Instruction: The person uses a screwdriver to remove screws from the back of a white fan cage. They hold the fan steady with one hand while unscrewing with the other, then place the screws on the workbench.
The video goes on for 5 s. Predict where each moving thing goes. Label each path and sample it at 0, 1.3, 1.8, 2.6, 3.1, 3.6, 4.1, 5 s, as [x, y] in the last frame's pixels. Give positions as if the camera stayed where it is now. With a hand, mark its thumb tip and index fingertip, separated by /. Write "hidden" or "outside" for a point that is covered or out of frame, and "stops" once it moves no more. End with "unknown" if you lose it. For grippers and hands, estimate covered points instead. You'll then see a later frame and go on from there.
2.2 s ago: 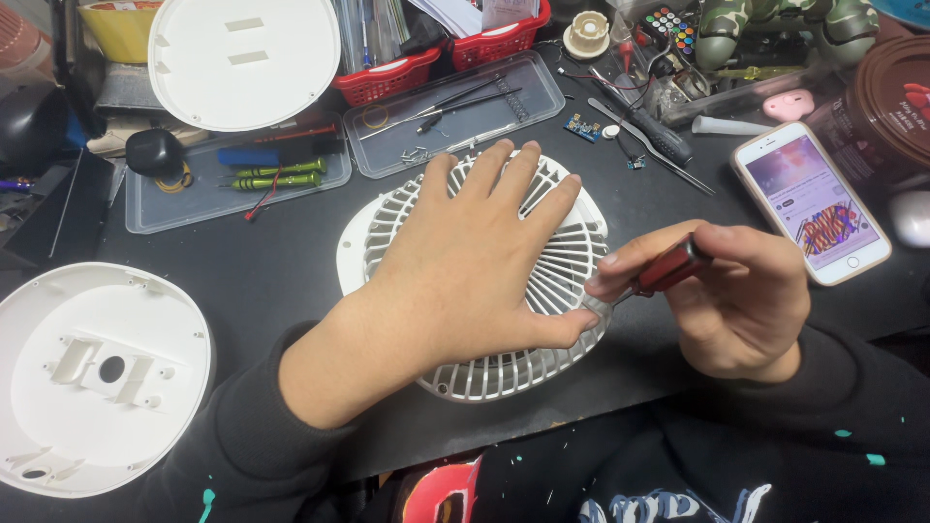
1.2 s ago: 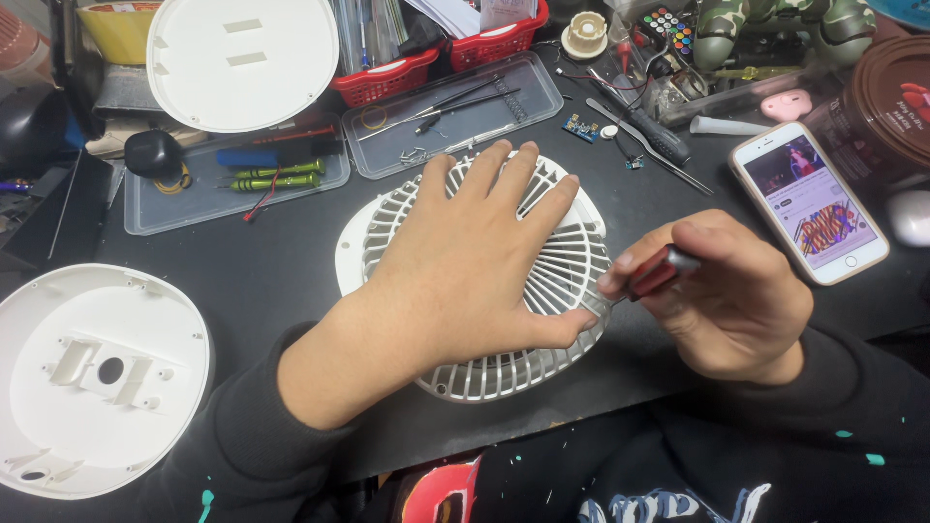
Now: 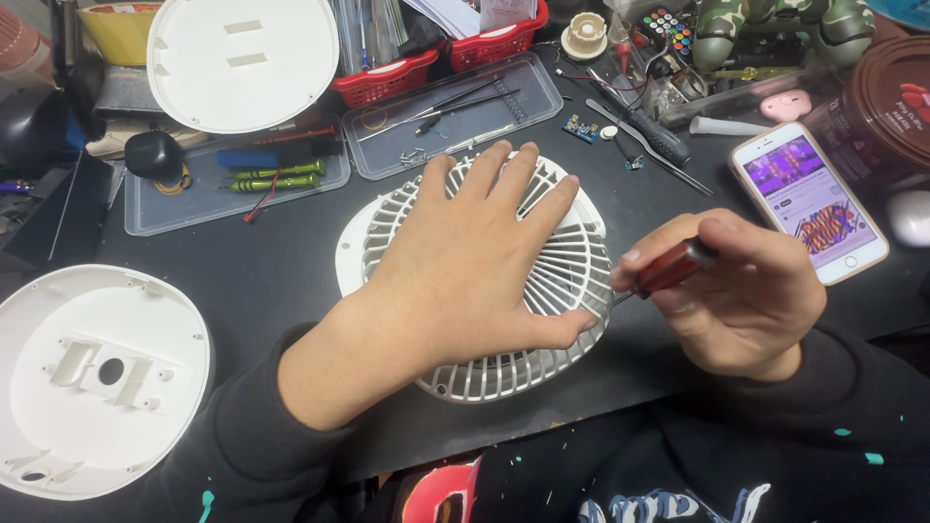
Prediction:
white fan cage: [482, 276] [482, 277] [481, 276] [481, 277] [478, 279] [478, 279] [467, 276] [538, 281]
red-handled screwdriver: [664, 272] [690, 268] [724, 259] [786, 241] [845, 231] [837, 225] [612, 238] [733, 177]
small silver screw: hidden [605, 306] [610, 302] [619, 302] [631, 280] [598, 226] hidden hidden
left hand: [587, 324]/[564, 184] [589, 324]/[560, 186] [589, 322]/[559, 188] [589, 322]/[559, 184] [617, 309]/[606, 203] [605, 222]/[586, 226] [410, 70]/[411, 75] [379, 131]/[380, 141]
right hand: [665, 293]/[714, 227] [701, 280]/[752, 218] [745, 270]/[815, 204] [824, 248]/[919, 160] outside/[896, 179] outside/[909, 186] [516, 404]/[528, 316] [637, 320]/[649, 288]

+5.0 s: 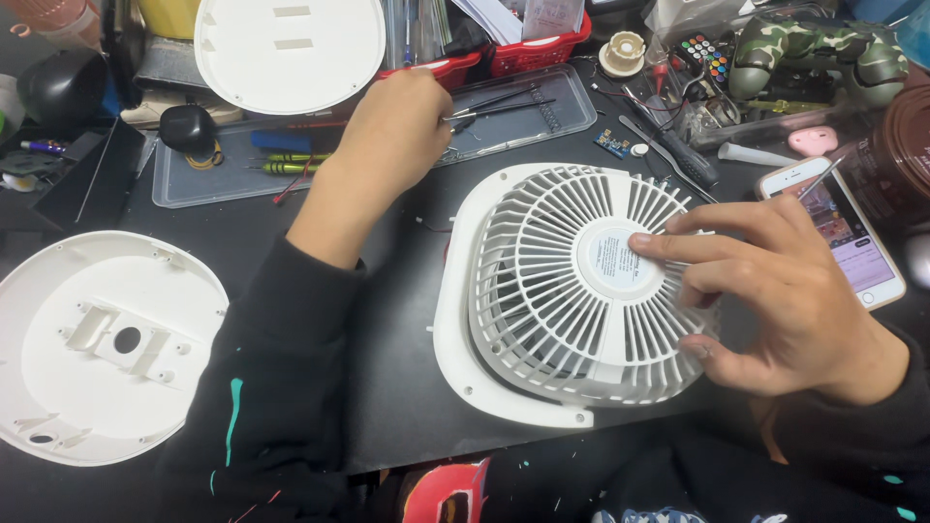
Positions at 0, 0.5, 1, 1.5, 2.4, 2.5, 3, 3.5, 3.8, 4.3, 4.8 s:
white fan cage: [584, 288] [582, 288] [583, 288] [582, 291] [586, 296] [578, 296] [561, 307] stops
red-handled screwdriver: [792, 203] [790, 203] [791, 204] [771, 226] [908, 272] hidden hidden hidden hidden hidden hidden
left hand: [422, 127]/[422, 137] [425, 142]/[445, 148] [411, 143]/[450, 144] [499, 123]/[526, 133] [604, 343]/[638, 212] [588, 342]/[628, 213] [528, 337]/[598, 240] stops
right hand: [681, 335]/[692, 305] [681, 335]/[685, 302] [681, 335]/[684, 302] [654, 373]/[676, 315] [836, 285]/[847, 239] [918, 232]/[895, 205] [915, 197]/[887, 206] [903, 213]/[866, 215] [884, 219]/[850, 220] [892, 212]/[858, 209] [893, 211]/[859, 211]

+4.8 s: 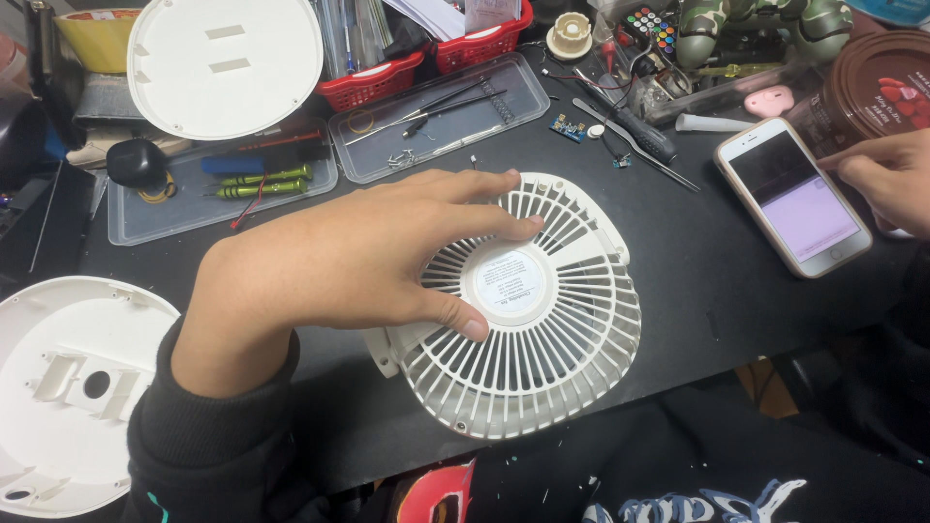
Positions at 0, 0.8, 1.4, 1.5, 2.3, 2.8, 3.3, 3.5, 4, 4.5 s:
white fan cage: [506, 302] [515, 298] [501, 306] [501, 306] [500, 292] [497, 292] [454, 266] [447, 260] [454, 259] [457, 257]
red-handled screwdriver: hidden hidden [721, 249] [703, 252] [788, 301] [690, 319] [602, 313] [575, 309] [536, 342] [512, 347]
left hand: [477, 338]/[536, 228] [538, 414]/[538, 208] [388, 386]/[525, 271] [395, 385]/[524, 278] [501, 436]/[573, 273] [485, 426]/[566, 278] [400, 381]/[515, 265] [425, 372]/[496, 268] [468, 371]/[558, 192] [472, 377]/[555, 203]
right hand: [850, 163]/[819, 165] [798, 159]/[776, 165] [722, 266]/[665, 249] [711, 265]/[658, 248] [811, 328]/[776, 273] [667, 380]/[712, 289] [557, 374]/[574, 298] [541, 368]/[548, 296] [520, 390]/[513, 331] [513, 359]/[474, 354]

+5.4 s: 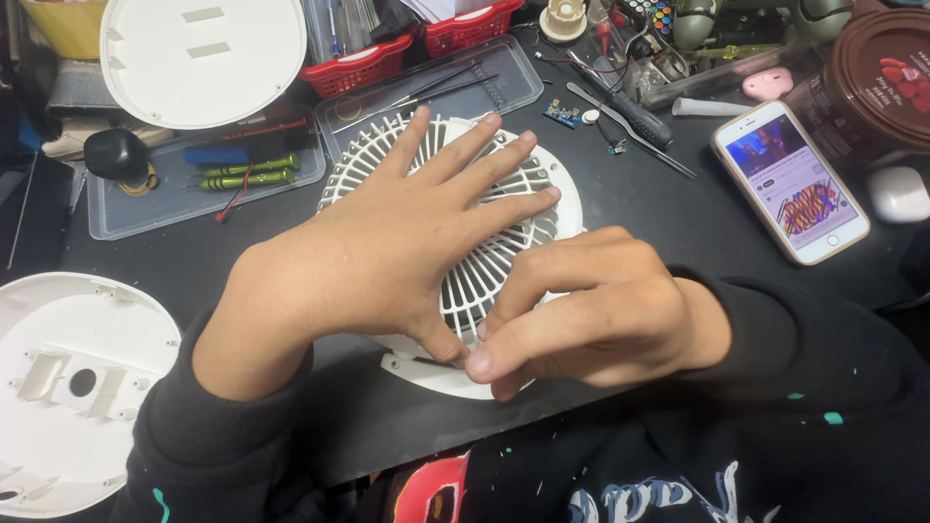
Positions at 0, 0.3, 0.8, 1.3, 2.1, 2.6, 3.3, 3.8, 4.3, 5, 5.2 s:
red-handled screwdriver: [501, 360] [506, 364] [509, 357] [505, 342] [513, 349] [517, 347] [512, 340] [513, 349] stops
right hand: [481, 383]/[476, 363] [490, 391]/[491, 371] [500, 381]/[488, 366] [511, 350]/[490, 319] [494, 368]/[497, 320] [532, 373]/[500, 321] [564, 384]/[519, 354] [482, 379]/[511, 348] [506, 359]/[508, 335] [512, 398]/[530, 341] [500, 386]/[528, 350]

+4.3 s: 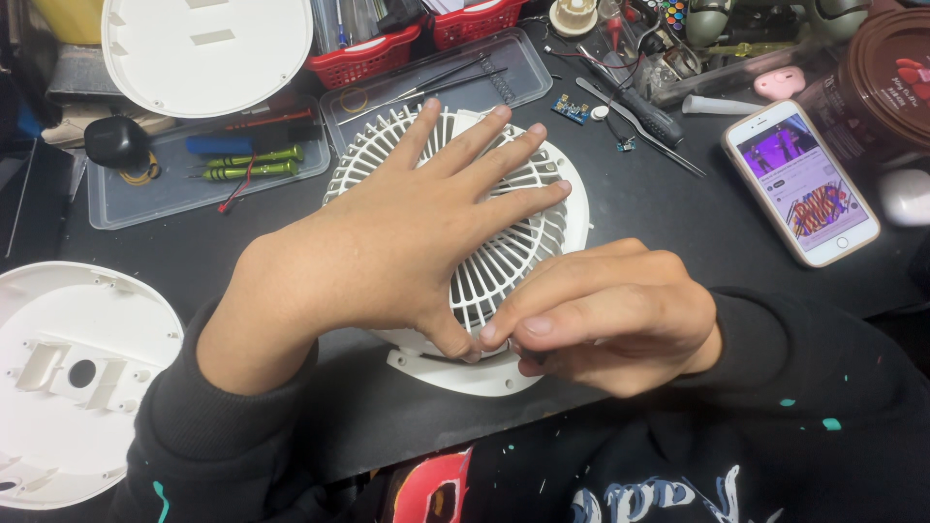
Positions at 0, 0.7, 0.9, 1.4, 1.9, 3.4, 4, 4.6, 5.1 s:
right hand: [520, 356]/[525, 331] [526, 395]/[548, 337] [513, 382]/[544, 347] [544, 354]/[548, 314] [517, 370]/[551, 337] [529, 349]/[547, 309] [515, 356]/[549, 330] [577, 377]/[555, 322] [527, 365]/[551, 332]

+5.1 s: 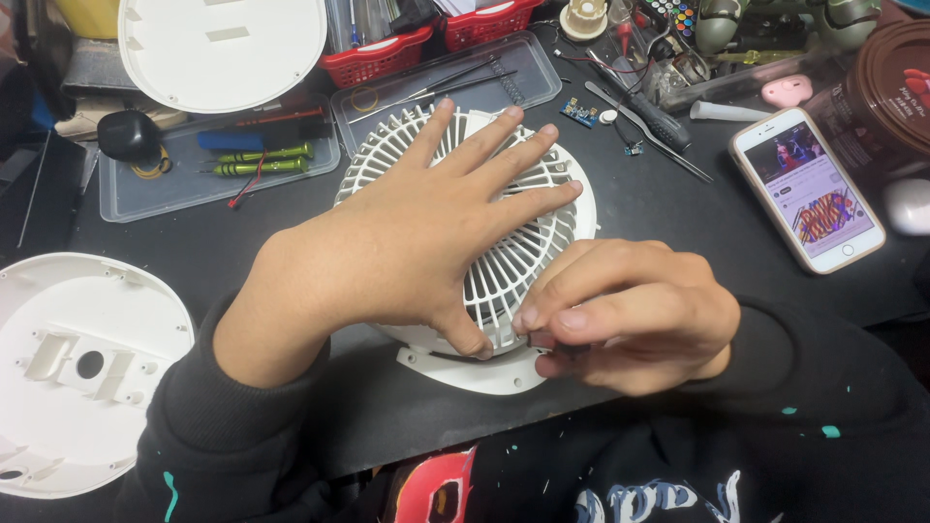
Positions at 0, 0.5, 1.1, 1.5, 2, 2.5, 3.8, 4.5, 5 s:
red-handled screwdriver: [555, 338] [554, 322] [553, 308] [545, 303] [546, 313] [556, 317] [612, 299] [564, 335] [560, 322]
right hand: [539, 360]/[565, 327] [581, 347]/[577, 314] [586, 333]/[571, 290] [568, 310]/[572, 281] [546, 338]/[579, 288] [536, 352]/[580, 306] [628, 324]/[666, 275] [537, 368]/[572, 354] [564, 315]/[556, 297]

